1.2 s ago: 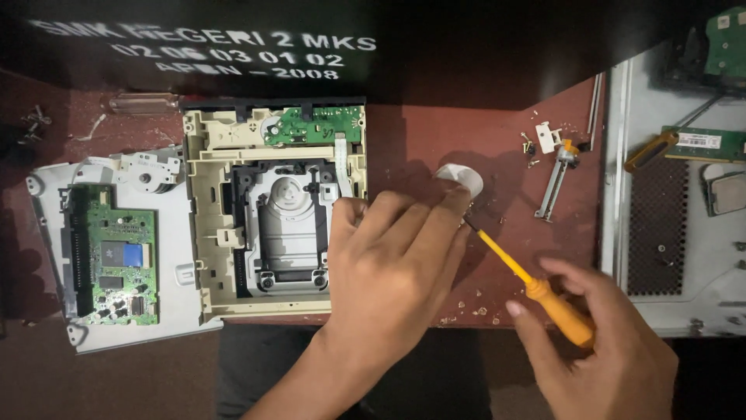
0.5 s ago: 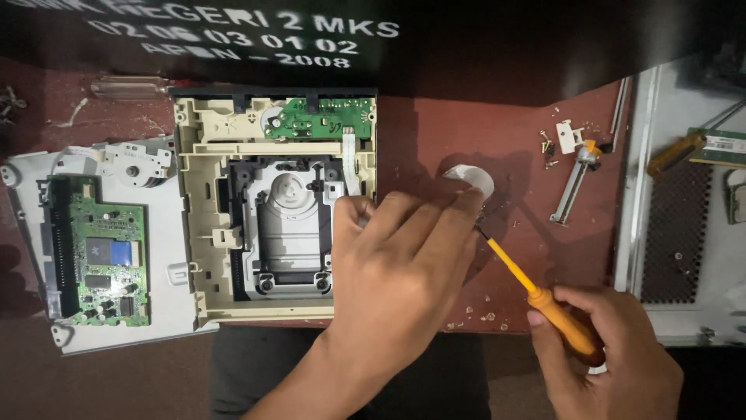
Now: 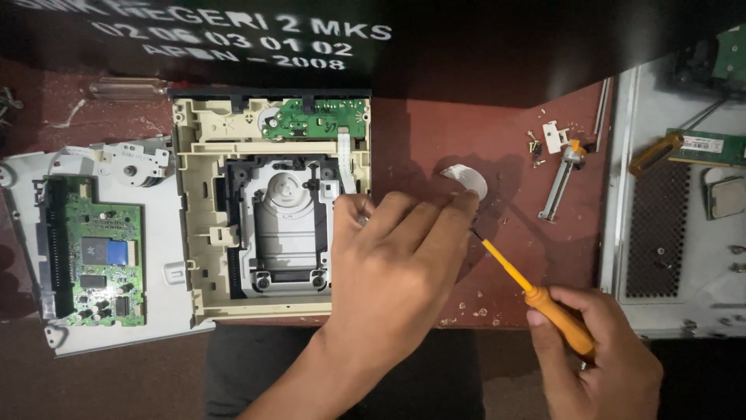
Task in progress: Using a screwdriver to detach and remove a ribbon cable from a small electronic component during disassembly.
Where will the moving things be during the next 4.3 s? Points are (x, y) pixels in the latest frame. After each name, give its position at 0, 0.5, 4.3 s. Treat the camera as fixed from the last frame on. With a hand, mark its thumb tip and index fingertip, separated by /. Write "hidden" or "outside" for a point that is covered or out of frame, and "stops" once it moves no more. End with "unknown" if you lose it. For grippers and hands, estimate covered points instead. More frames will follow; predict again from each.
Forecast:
yellow-orange screwdriver: (535, 295) (582, 285) hidden
small optical pickup with white ribbon cable: (470, 188) (471, 193) outside
left hand: (453, 210)/(467, 196) (468, 228)/(475, 200) outside
right hand: (537, 313)/(546, 297) (533, 290)/(543, 277) unknown

